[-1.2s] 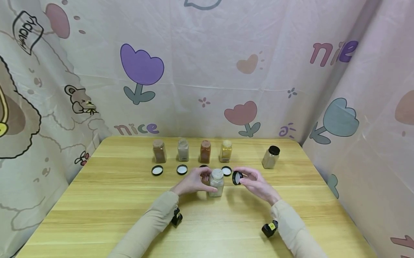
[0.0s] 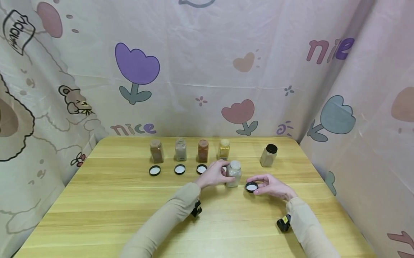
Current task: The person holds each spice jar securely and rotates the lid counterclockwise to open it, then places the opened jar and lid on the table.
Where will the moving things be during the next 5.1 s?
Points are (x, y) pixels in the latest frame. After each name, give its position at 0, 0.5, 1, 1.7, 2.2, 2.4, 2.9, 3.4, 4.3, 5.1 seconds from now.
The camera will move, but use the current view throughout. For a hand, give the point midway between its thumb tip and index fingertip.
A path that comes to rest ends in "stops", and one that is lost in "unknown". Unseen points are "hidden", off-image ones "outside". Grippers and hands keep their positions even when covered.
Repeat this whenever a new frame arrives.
glass jar of white spice: (233, 175) (240, 167) (244, 158) (246, 150) stops
black lid with white lining: (252, 187) (251, 185) (250, 179) (247, 173) stops
glass jar of beige spice: (268, 157) (268, 157) (268, 157) (268, 157) (268, 157) (268, 157) (268, 157) (268, 157) (267, 178) (224, 179)
black lid with white lining: (272, 148) (272, 148) (272, 148) (272, 148) (272, 148) (272, 148) (272, 148) (272, 149) (269, 169) (225, 171)
left hand: (231, 174) (237, 166) (240, 156) (238, 149) (238, 150) (235, 152) (232, 160) (221, 162) (198, 162) (200, 166)
right hand: (248, 189) (247, 187) (245, 181) (244, 175) (245, 171) (247, 170) (270, 157) (266, 155) (264, 178) (220, 183)

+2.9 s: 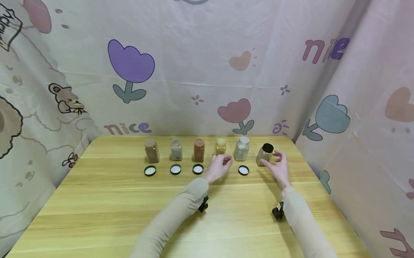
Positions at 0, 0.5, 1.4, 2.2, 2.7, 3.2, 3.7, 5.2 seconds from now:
glass jar of beige spice: (264, 156) (264, 157) (263, 177) (220, 179) (207, 181) stops
black lid with white lining: (268, 148) (268, 149) (266, 168) (221, 171) (208, 172) stops
left hand: (229, 160) (218, 162) (194, 162) (196, 166) (206, 176) (206, 175) (207, 176) (208, 178)
right hand: (266, 156) (262, 154) (260, 178) (216, 183) (204, 184) (205, 184) (204, 184) (201, 183)

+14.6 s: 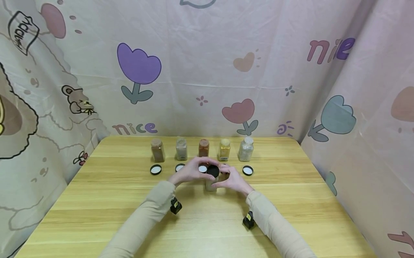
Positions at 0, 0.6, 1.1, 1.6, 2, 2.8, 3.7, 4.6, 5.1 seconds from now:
glass jar of beige spice: (212, 180) (212, 180) (211, 180) (213, 180) (217, 181) (231, 184) (257, 183) (269, 161) (268, 155)
black lid with white lining: (213, 171) (213, 170) (213, 169) (208, 165) (206, 164) (211, 173) (234, 198) (261, 185) (264, 177)
left hand: (213, 173) (214, 174) (214, 170) (209, 166) (207, 165) (212, 177) (233, 201) (259, 187) (260, 179)
right hand: (207, 181) (207, 182) (207, 181) (208, 182) (213, 183) (228, 188) (254, 186) (268, 161) (270, 155)

